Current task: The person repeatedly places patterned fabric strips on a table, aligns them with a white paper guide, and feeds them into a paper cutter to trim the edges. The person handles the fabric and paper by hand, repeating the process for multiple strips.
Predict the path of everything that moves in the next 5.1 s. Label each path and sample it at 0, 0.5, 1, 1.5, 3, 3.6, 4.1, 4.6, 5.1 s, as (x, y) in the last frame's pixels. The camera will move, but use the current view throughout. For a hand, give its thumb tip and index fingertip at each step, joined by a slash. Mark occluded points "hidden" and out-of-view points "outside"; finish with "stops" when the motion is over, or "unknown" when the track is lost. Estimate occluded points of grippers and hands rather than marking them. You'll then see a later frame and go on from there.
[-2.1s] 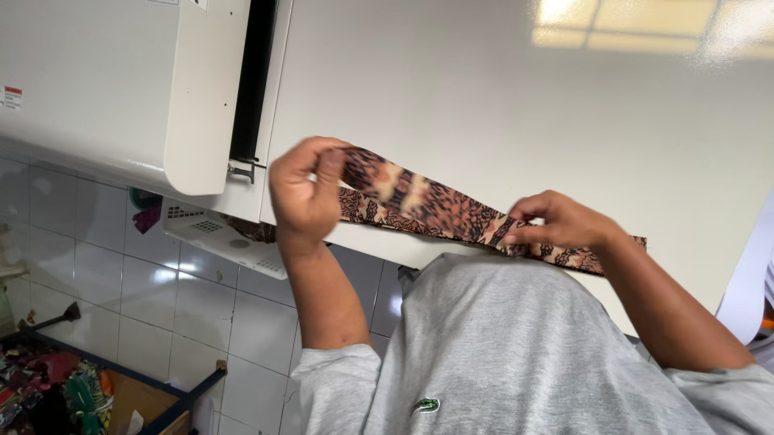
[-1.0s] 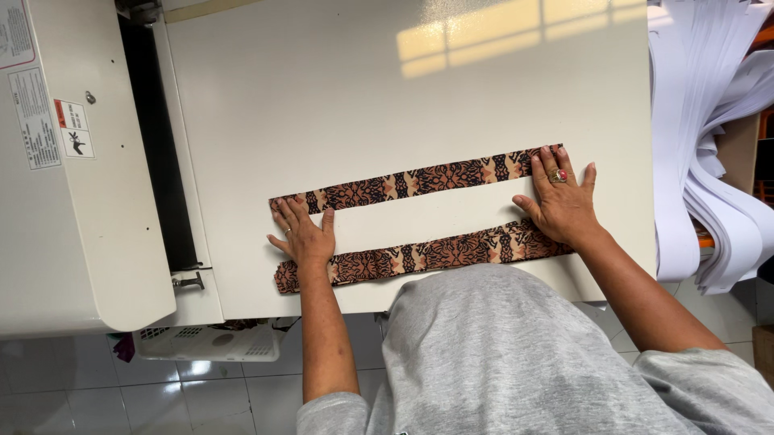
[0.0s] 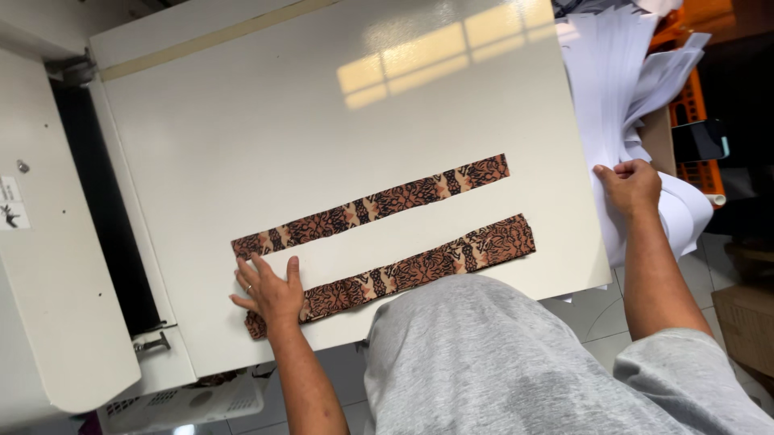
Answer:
white paper strip: (619, 151) (621, 156) (369, 259) (403, 254) (364, 286) (399, 260) (418, 278) (407, 245) (414, 245)
left hand: (295, 258)/(251, 255) (299, 260)/(254, 255) (364, 273)/(414, 230) (322, 268)/(322, 264) (292, 319)/(305, 313) (265, 354)/(270, 347) (310, 299)/(332, 281) (315, 300)/(315, 293) (325, 365)/(298, 366)
right hand: (599, 169)/(618, 175) (634, 152)/(636, 153) (454, 299)/(449, 296) (489, 236)/(483, 232) (454, 262)/(449, 258) (466, 241)/(458, 238) (456, 246)/(452, 238) (477, 207)/(470, 186) (474, 242)/(469, 228)

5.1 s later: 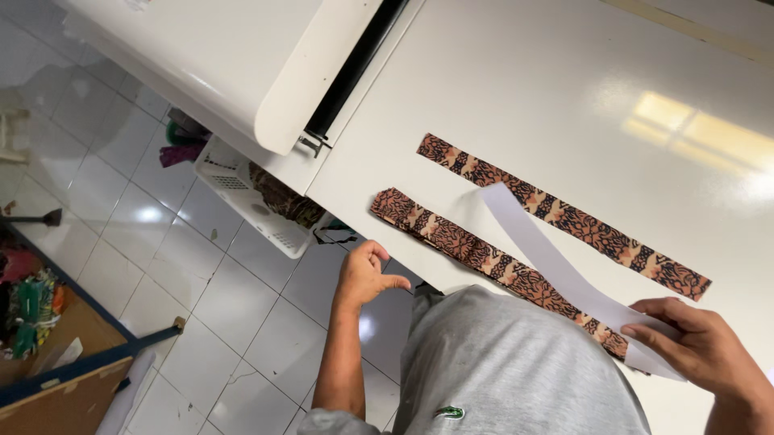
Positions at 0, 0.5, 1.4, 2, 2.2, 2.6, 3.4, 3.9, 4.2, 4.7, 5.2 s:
patterned fabric strip: (556, 213) (556, 213) (556, 213) (556, 213) (556, 213) (556, 213) (511, 166) (474, 119) (463, 105) (457, 92) (440, 89)
white paper strip: (566, 279) (540, 259) (572, 211) (572, 212) (570, 213) (574, 214) (515, 164) (476, 117) (464, 104) (458, 93) (441, 88)
left hand: (408, 282)/(384, 262) (458, 197)/(461, 189) (434, 146)/(423, 146) (432, 147)/(423, 147) (432, 148)/(421, 147) (431, 148)/(426, 141) (445, 120)/(418, 106) (418, 71)/(381, 66) (409, 60)/(370, 57) (420, 84)/(407, 97) (407, 83)/(406, 90)
right hand: (630, 328)/(631, 315) (587, 332)/(584, 315) (672, 278)/(686, 281) (667, 278)/(692, 282) (666, 278)/(691, 282) (671, 278)/(710, 281) (616, 241)/(626, 236) (570, 178)/(576, 178) (557, 159)/(564, 159) (548, 147)/(553, 149) (534, 132)/(535, 138)

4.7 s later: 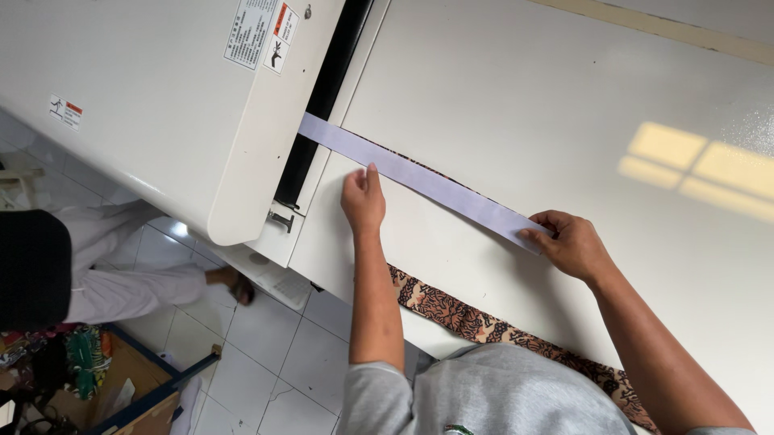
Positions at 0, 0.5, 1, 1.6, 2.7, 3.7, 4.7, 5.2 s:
patterned fabric strip: (416, 173) (398, 168) (398, 164) (400, 166) (377, 200) stops
white paper strip: (416, 178) (397, 169) (399, 164) (401, 168) (375, 201) stops
patterned fabric strip: hidden hidden hidden hidden hidden (510, 340) (494, 360) (533, 300)
left hand: (374, 167)/(367, 173) (366, 155)/(367, 157) (371, 154)/(367, 158) (393, 178)/(364, 177) (369, 285)/(356, 283) (358, 299)/(357, 294) (463, 417)/(461, 403) (393, 246)/(389, 241)
right hand: (524, 233)/(532, 227) (506, 218)/(510, 218) (501, 216)/(507, 212) (489, 213)/(501, 204) (659, 329)/(677, 329) (649, 327)/(663, 333) (494, 403)/(493, 344) (687, 388)/(690, 383)

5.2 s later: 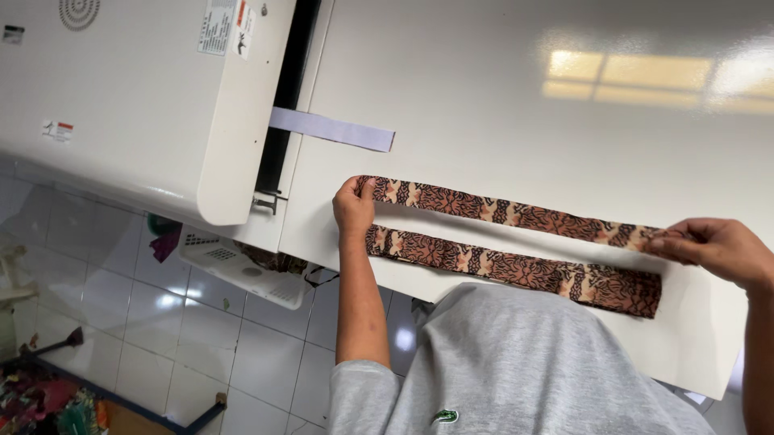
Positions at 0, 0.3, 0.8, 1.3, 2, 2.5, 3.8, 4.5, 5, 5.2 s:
patterned fabric strip: (508, 214) (505, 204) (511, 205) (520, 193) (520, 193) (520, 193) (520, 193) (520, 193) (520, 193) (520, 180)
white paper strip: hidden hidden hidden outside outside (538, 216) (518, 196) stops
left hand: (370, 179)/(366, 180) (415, 190)/(378, 170) (425, 203)/(388, 182) (420, 212)/(383, 189) (426, 224)/(398, 201) (544, 311)/(567, 267) (372, 172)/(367, 174) (370, 173)/(365, 177) (394, 180)/(384, 170) (423, 186)/(404, 172)
right hand: (658, 246)/(661, 245) (626, 239)/(655, 213) (592, 252)/(625, 221) outside outside (593, 274)/(587, 266) (646, 226)/(664, 222) (646, 222)/(673, 220) (642, 213)/(670, 201) (618, 219)/(638, 200)

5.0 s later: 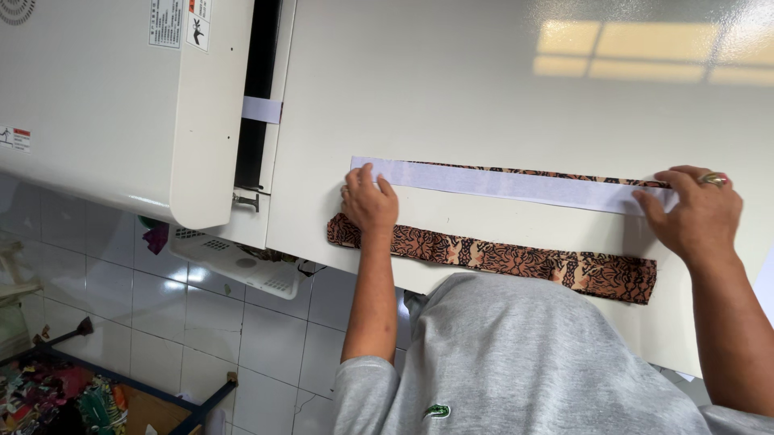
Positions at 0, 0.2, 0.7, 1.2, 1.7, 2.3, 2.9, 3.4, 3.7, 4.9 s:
patterned fabric strip: (510, 173) (509, 171) (467, 152) (407, 94) (378, 75) (371, 75) (363, 80) (357, 78) (353, 79) (348, 82)
white paper strip: (509, 185) (505, 184) (466, 164) (409, 111) (382, 96) (374, 92) (366, 91) (360, 89) (355, 89) (349, 88)
left hand: (380, 179)/(369, 168) (410, 184)/(390, 170) (380, 146)/(358, 129) (327, 82)/(305, 74) (302, 52)/(281, 58) (337, 85)/(348, 101) (315, 70)/(315, 77) (308, 61)/(310, 69) (313, 62)/(313, 71) (326, 75)/(308, 85)
right hand: (636, 199)/(665, 185) (611, 207)/(632, 186) (583, 198)/(592, 191) (519, 120)/(527, 113) (481, 93)/(490, 87) (467, 87)/(475, 82) (450, 74)/(459, 69) (445, 76)/(452, 73) (438, 76)/(445, 72) (423, 66)/(430, 57)

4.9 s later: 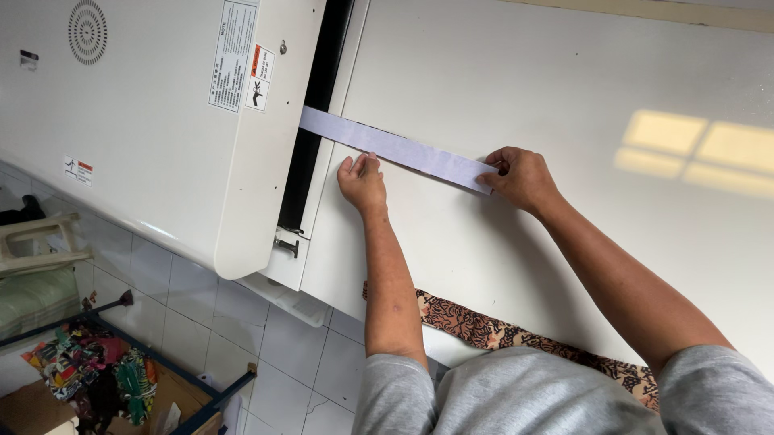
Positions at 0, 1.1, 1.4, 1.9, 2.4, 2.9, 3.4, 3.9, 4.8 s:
patterned fabric strip: (394, 149) (388, 144) (384, 144) (366, 151) (366, 151) (366, 151) (366, 151) (366, 151) hidden
white paper strip: (394, 149) (388, 143) (384, 142) (356, 168) stops
patterned fabric strip: hidden hidden hidden hidden (528, 357) (528, 357) (527, 361) (532, 386) (530, 285)
left hand: (372, 157)/(351, 158) (357, 140)/(343, 144) (383, 149)/(364, 143) (377, 260)/(354, 252) (366, 313)/(359, 320) (377, 328)/(366, 332) (362, 327)/(361, 325) (394, 383)/(394, 375) (373, 270)/(372, 268)
right hand: (482, 179)/(491, 165) (463, 173)/(473, 162) (455, 175)/(471, 154) (633, 246)/(659, 238) (739, 344)/(751, 348) (738, 356)/(748, 360) (732, 355)/(742, 357) (694, 358)/(715, 356) (704, 400)/(715, 390)

